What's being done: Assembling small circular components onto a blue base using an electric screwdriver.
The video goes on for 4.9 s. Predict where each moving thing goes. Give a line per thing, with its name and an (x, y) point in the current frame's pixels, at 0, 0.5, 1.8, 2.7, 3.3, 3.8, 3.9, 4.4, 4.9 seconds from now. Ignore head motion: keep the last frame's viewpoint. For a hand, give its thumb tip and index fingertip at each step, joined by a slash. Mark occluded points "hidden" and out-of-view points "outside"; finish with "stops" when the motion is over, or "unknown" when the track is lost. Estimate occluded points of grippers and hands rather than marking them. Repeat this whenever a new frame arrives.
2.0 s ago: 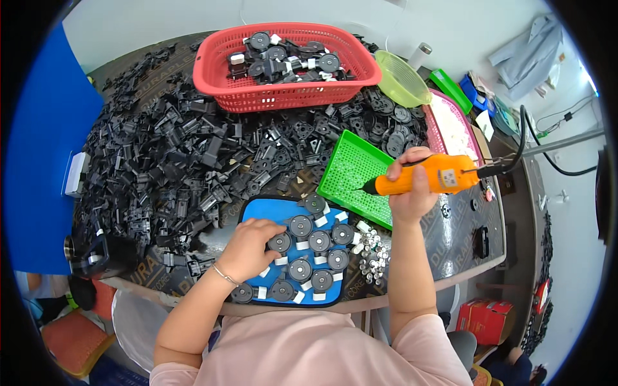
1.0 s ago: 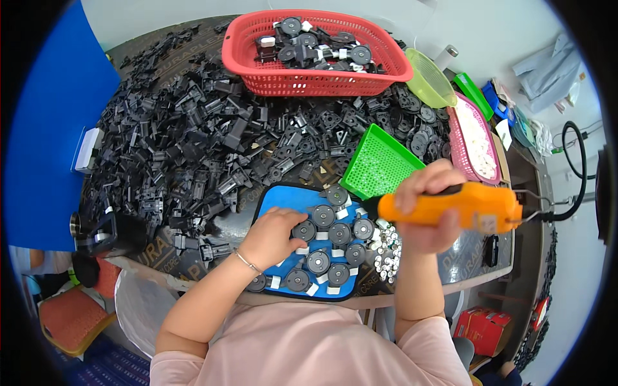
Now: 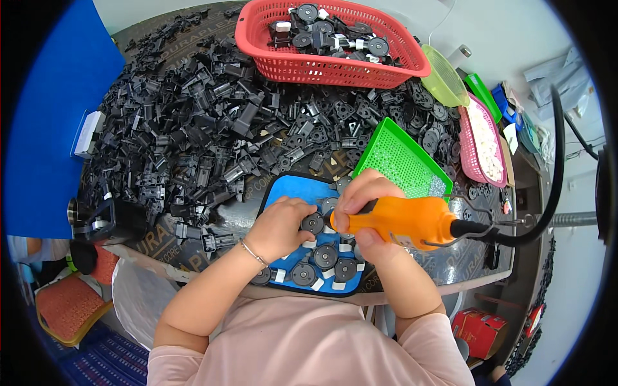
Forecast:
orange electric screwdriver: (398, 221) (435, 219) (469, 194) (403, 220) (458, 177) (456, 178) (462, 180) (386, 261) (357, 251)
left hand: (309, 240)/(314, 210) (308, 239)/(313, 212) (306, 241)/(312, 211) (308, 238)/(313, 214) (306, 241)/(312, 212) (307, 240)/(311, 211) (308, 239)/(310, 207) (279, 253)/(263, 227) (286, 248)/(278, 223)
right hand: (349, 240)/(349, 206) (403, 250)/(387, 206) (469, 194)/(454, 167) (371, 253)/(355, 208) (445, 170)/(442, 155) (441, 169)/(442, 158) (454, 172)/(451, 160) (354, 291)/(343, 237) (306, 278)/(302, 233)

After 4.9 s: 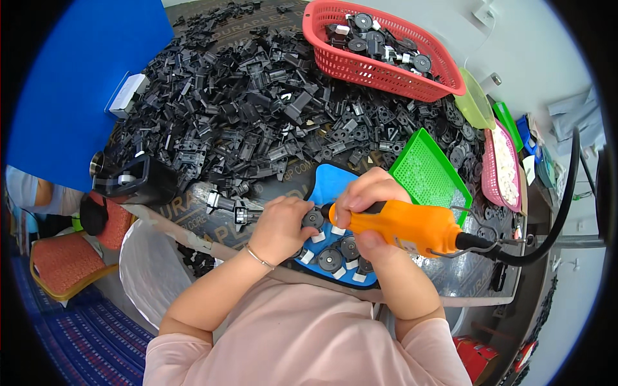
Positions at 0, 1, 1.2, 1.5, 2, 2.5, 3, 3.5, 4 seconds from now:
orange electric screwdriver: (401, 226) (399, 218) (390, 220) (419, 214) (487, 188) (483, 179) (483, 180) (456, 222) (420, 223)
black round component with white tab: (312, 218) (317, 220) (316, 220) (310, 220) (313, 221) (334, 222) stops
left hand: (314, 234)/(311, 209) (317, 234)/(315, 210) (315, 234)/(313, 209) (311, 234)/(308, 210) (313, 236)/(313, 210) (330, 236)/(337, 211) stops
right hand: (353, 245)/(351, 206) (349, 234)/(347, 203) (336, 238)/(336, 207) (400, 245)/(378, 202) (478, 176)/(478, 167) (471, 166)/(472, 160) (474, 168)/(473, 160) (432, 233)/(420, 198) (371, 232)/(371, 203)

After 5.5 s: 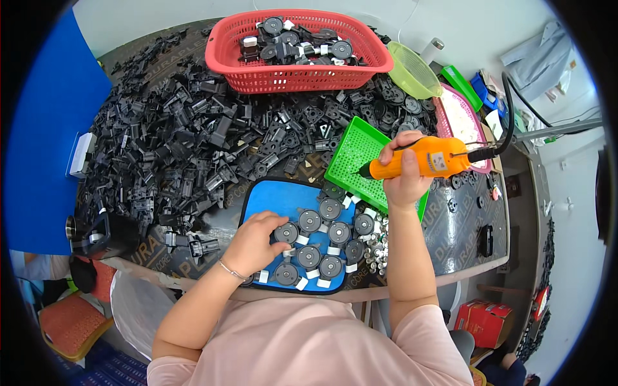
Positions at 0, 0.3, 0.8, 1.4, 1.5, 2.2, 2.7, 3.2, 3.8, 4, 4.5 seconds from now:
orange electric screwdriver: (421, 159) (430, 161) (360, 243) (348, 244) (389, 220) (426, 159) (421, 156) (384, 228) (331, 234) (355, 219) (424, 157)
black round component with white tab: (287, 234) (287, 233) (289, 232) (285, 235) (288, 233) (277, 196) stops
black round component with white tab: (286, 274) (286, 274) (286, 274) (286, 274) (286, 274) (286, 275) (273, 246) (277, 239) (278, 240) (278, 240) (288, 239)
left hand: (285, 247)/(285, 221) (287, 248)/(286, 221) (288, 248)/(289, 220) (286, 247)/(290, 223) (287, 247)/(289, 222) (296, 293)/(283, 263) (274, 262)/(271, 239) (279, 252)/(276, 227) (281, 252)/(278, 229) (280, 252)/(277, 228) (286, 256)/(292, 227)
right hand: (406, 152)/(404, 139) (424, 153)/(417, 141) (315, 267)/(310, 235) (308, 283)/(295, 247) (371, 255)/(347, 222) (412, 149)/(413, 136) (406, 147)/(405, 136) (353, 248)/(340, 211) (279, 261)/(277, 230) (331, 255)/(312, 217) (410, 145)/(410, 135)

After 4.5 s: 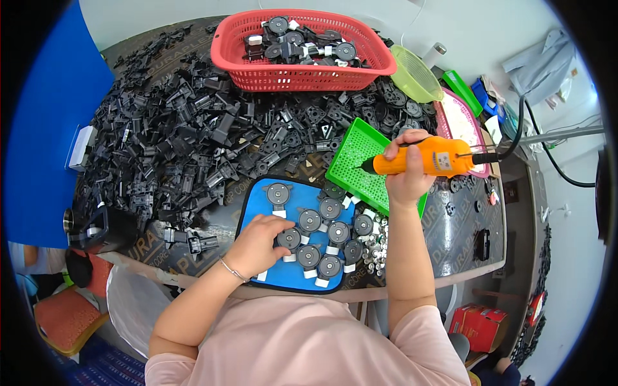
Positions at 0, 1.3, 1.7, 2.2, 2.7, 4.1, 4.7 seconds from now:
orange electric screwdriver: (425, 159) (351, 232) (356, 234) (341, 242) (434, 163) (372, 262) (349, 266)
right hand: (412, 148)/(411, 138) (300, 255)/(296, 225) (306, 254)/(303, 226) (291, 270)/(286, 237) (421, 154)/(418, 141) (331, 292)/(323, 254) (297, 292)/(296, 260)

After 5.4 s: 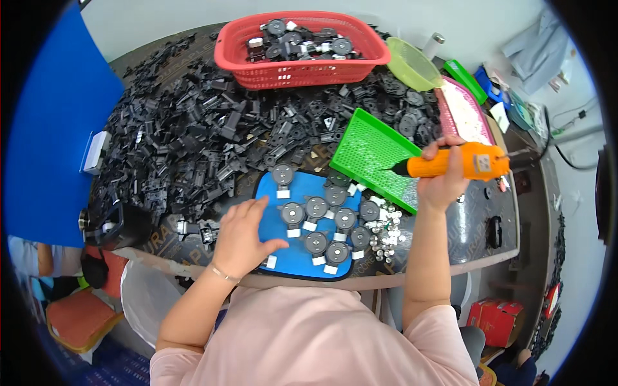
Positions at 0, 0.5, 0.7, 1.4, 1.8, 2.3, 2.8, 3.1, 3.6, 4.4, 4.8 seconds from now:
orange electric screwdriver: (458, 163) (449, 154) (440, 149) (430, 142) (444, 158) (339, 228) (359, 219) (366, 229) (374, 235) (367, 238) (373, 234)
black round component with white tab: hidden (257, 257) (269, 247) (281, 240) (279, 240) (282, 240) (280, 240) (280, 245) stops
left hand: (281, 246)/(265, 201) (275, 272)/(250, 234) (279, 269)/(265, 225) (283, 266)/(284, 219) (286, 260)/(278, 225) (288, 254)/(282, 228) (290, 253)/(283, 226) (292, 247)/(288, 232) (283, 242)/(280, 221) (278, 239)/(282, 222) (284, 243)/(281, 221)
right hand: (456, 149)/(450, 139) (440, 140)/(439, 132) (426, 136)/(428, 129) (415, 129)/(416, 125) (437, 152)/(425, 137) (292, 251)/(292, 224) (323, 247)/(316, 214) (345, 258)/(327, 221) (345, 268)/(331, 229) (338, 268)/(322, 230) (347, 259)/(331, 223)

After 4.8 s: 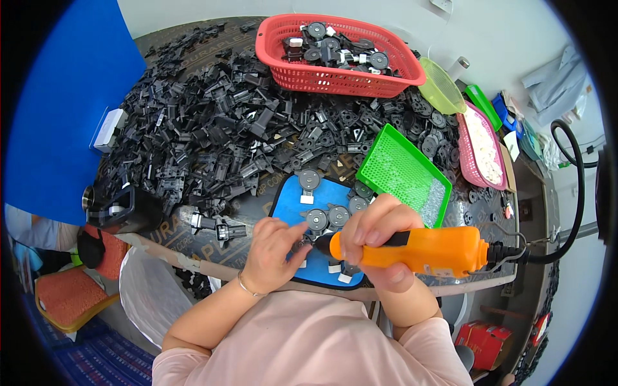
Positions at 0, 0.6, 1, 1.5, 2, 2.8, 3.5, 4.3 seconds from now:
orange electric screwdriver: (415, 250) (454, 172) (389, 258) (379, 247) (399, 257) (404, 259) (405, 263) (367, 246)
left hand: (304, 249)/(306, 227) (299, 263)/(295, 235) (304, 261)/(299, 234) (306, 261)/(300, 233) (311, 251)/(304, 244) (309, 251)/(300, 245) (306, 252)/(302, 245) (309, 261)/(300, 233)
right hand: (392, 272)/(376, 237) (445, 166)/(440, 153) (350, 281)/(346, 245) (339, 274)/(335, 238) (383, 285)/(366, 245) (392, 289)/(372, 248) (388, 293)/(368, 252) (317, 261)/(319, 237)

